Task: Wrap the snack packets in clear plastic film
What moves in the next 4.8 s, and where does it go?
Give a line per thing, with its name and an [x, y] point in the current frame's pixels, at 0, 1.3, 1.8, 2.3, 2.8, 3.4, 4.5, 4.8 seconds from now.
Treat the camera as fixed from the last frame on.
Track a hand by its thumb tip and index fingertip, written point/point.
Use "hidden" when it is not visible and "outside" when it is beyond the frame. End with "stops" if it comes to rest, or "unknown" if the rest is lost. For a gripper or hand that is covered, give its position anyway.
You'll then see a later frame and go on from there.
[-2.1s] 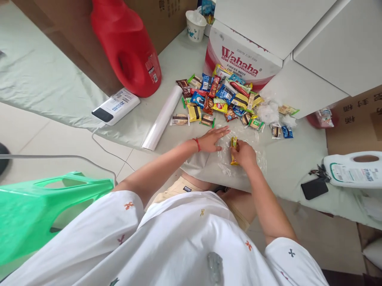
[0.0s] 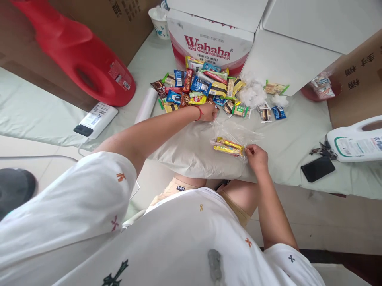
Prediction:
clear plastic film sheet: [233, 138] [229, 142] [229, 142] [229, 144] [232, 142] [225, 138] [224, 138] [225, 144]
left hand: [212, 119]/[213, 120] [199, 139]/[205, 138] [201, 164]/[216, 150] [213, 153]/[214, 154] [209, 149]/[210, 150] [201, 140]/[201, 138] [221, 146]/[221, 143] [212, 145]/[213, 143]
right hand: [247, 149]/[245, 150] [235, 160]/[237, 155] [238, 163]/[237, 163] [224, 179]/[228, 168] [241, 167]/[239, 166] [242, 141]/[241, 143] [233, 139]/[231, 140] [229, 155]/[223, 158]

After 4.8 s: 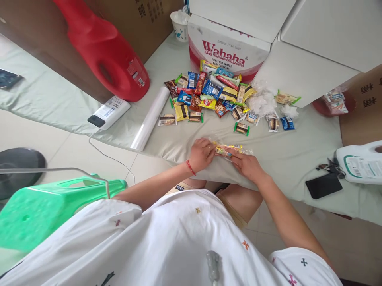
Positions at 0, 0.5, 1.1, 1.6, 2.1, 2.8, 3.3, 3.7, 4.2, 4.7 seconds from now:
yellow and red snack bars: [227, 151] [234, 151] [237, 153] [219, 152] [220, 152] [221, 152] [228, 147] [224, 149] [223, 149] [229, 144]
clear plastic film sheet: [230, 149] [234, 151] [236, 153] [216, 152] [216, 151] [217, 154] [225, 148] [224, 149] [223, 149] [229, 144]
left hand: [217, 149]/[218, 147] [226, 156]/[235, 150] [222, 155]/[234, 151] [207, 157]/[208, 148] [207, 149]/[207, 143] [203, 157]/[199, 151] [217, 150]/[217, 152] [222, 164]/[227, 150] [219, 160]/[228, 146] [213, 132]/[211, 127]
right hand: [233, 161]/[227, 163] [246, 161]/[240, 159] [247, 149]/[250, 152] [222, 156]/[223, 147] [223, 156]/[223, 146] [222, 161]/[223, 148] [221, 161]/[220, 147] [225, 167]/[232, 145] [226, 162]/[224, 144] [234, 150]/[233, 141]

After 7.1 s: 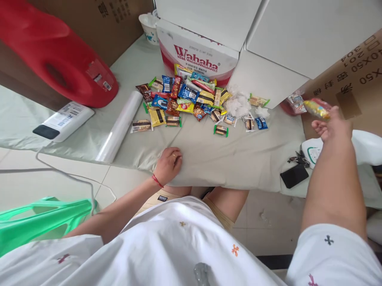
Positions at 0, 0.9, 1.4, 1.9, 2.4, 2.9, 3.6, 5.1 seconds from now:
yellow and red snack bars: [318, 109] [308, 103] stops
clear plastic film sheet: [318, 109] [308, 103] stops
crumpled clear plastic film sheet: [238, 104] [238, 104] [236, 98] [232, 111] [224, 132] [214, 146] [212, 146] [209, 144]
left hand: [180, 158]/[182, 158] [172, 163]/[176, 166] [172, 163]/[177, 166] [177, 162]/[181, 165] [190, 158]/[191, 158] [216, 142]/[211, 140] [213, 146]/[209, 143] [211, 138]/[207, 134]
right hand: [328, 109]/[320, 115] [261, 125]/[262, 127] [243, 95]/[247, 91] unknown

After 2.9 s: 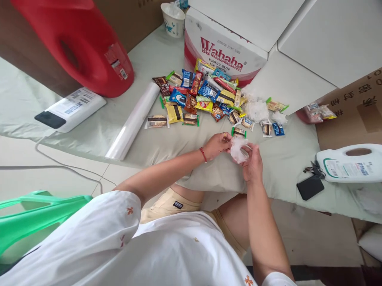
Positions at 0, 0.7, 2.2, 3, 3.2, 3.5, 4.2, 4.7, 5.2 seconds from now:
crumpled clear plastic film sheet: [239, 150] [238, 151] [236, 148] [243, 144] [243, 144] [241, 146] [237, 137] [244, 141] [234, 142]
left hand: [239, 146]/[231, 143] [235, 149]/[231, 146] [235, 141]/[228, 136] [233, 135]/[225, 137] [233, 132]/[226, 135] [235, 139]/[228, 141] [230, 131]/[225, 133] [220, 124]/[218, 124] [220, 129]/[218, 131]
right hand: [249, 145]/[245, 144] [250, 143]/[243, 145] [237, 137]/[236, 141] [253, 144]/[254, 146] [254, 146]/[255, 148] [254, 146]/[254, 147] [238, 149]/[237, 148] [266, 164]/[268, 166] [249, 150]/[262, 139]

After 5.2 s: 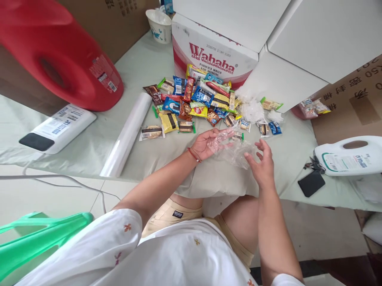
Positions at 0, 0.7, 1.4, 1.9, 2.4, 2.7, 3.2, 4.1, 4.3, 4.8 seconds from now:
crumpled clear plastic film sheet: [233, 148] [236, 148] [222, 152] [226, 155] [222, 168] [226, 175] [229, 175] [222, 165] [215, 166] [207, 164]
left hand: [217, 136]/[215, 137] [223, 128]/[223, 139] [233, 144]/[226, 148] [229, 145]/[227, 151] [191, 145]/[190, 150] [200, 157]/[204, 157] [207, 169]/[212, 158] [202, 168]/[206, 155] [193, 168]/[194, 152] [202, 150]/[206, 138]
right hand: [249, 153]/[260, 141] [271, 147]/[275, 152] [244, 133]/[241, 138] [233, 142]/[235, 145] [251, 163]/[253, 164] [249, 163]/[249, 165] [264, 163]/[262, 163] [241, 129]/[245, 132] [244, 129]/[243, 130] [238, 169]/[244, 156]

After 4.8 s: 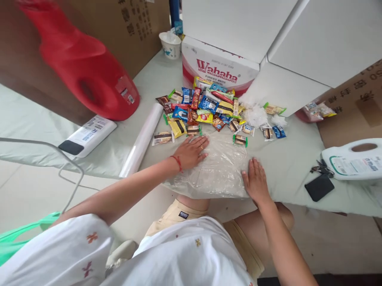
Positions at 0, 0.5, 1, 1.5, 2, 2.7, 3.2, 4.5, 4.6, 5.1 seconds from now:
red and green snack bars: [221, 96] [221, 96] [221, 96] [220, 96] [230, 99] [220, 158] [225, 157] [215, 159] [218, 161] [218, 161]
left hand: [208, 154]/[212, 143] [209, 159]/[212, 143] [207, 154]/[210, 143] [208, 155]/[210, 142] [208, 155]/[210, 143] [210, 157]/[211, 141] [210, 158]/[211, 140] [202, 142]/[208, 140] [199, 141]/[206, 141] [193, 189]/[201, 182]
right hand: [243, 173]/[249, 161] [216, 167]/[217, 152] [245, 159]/[245, 153] [224, 101]/[226, 94] [234, 102]/[236, 99] [220, 164]/[223, 166] [217, 162]/[228, 157] [215, 173]/[216, 159] [214, 194]/[214, 176] [238, 191]/[232, 190]

